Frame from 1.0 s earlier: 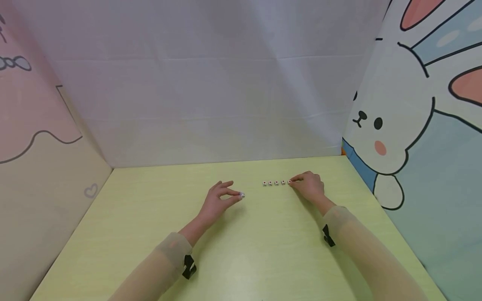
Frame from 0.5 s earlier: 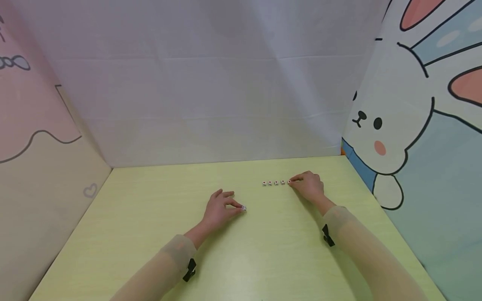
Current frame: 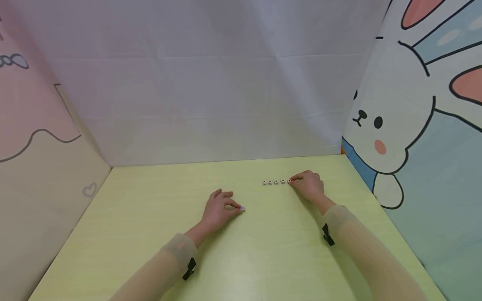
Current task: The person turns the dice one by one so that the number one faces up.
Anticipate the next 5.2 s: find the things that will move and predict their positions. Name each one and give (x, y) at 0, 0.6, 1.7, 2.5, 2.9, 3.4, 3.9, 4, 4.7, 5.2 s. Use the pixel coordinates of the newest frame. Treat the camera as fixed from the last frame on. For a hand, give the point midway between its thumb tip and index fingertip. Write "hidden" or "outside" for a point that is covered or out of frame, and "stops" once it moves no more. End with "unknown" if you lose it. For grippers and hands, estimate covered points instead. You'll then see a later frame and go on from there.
small white die: (243, 209) (241, 209) (240, 207) (241, 203) (243, 193) (244, 200) (243, 208) stops
left hand: (239, 211) (238, 210) (238, 209) (238, 204) (240, 196) (241, 202) (239, 209) stops

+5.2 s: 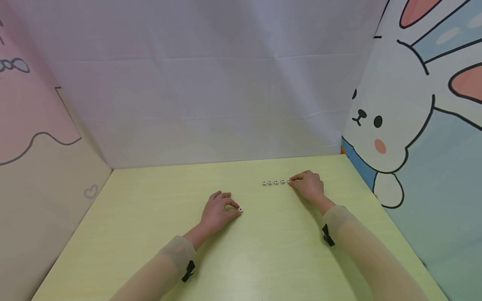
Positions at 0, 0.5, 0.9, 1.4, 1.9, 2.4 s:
small white die: (240, 210) (243, 197) (252, 184) (256, 184) (256, 182) hidden
left hand: (238, 211) (241, 199) (250, 186) (255, 185) (255, 183) unknown

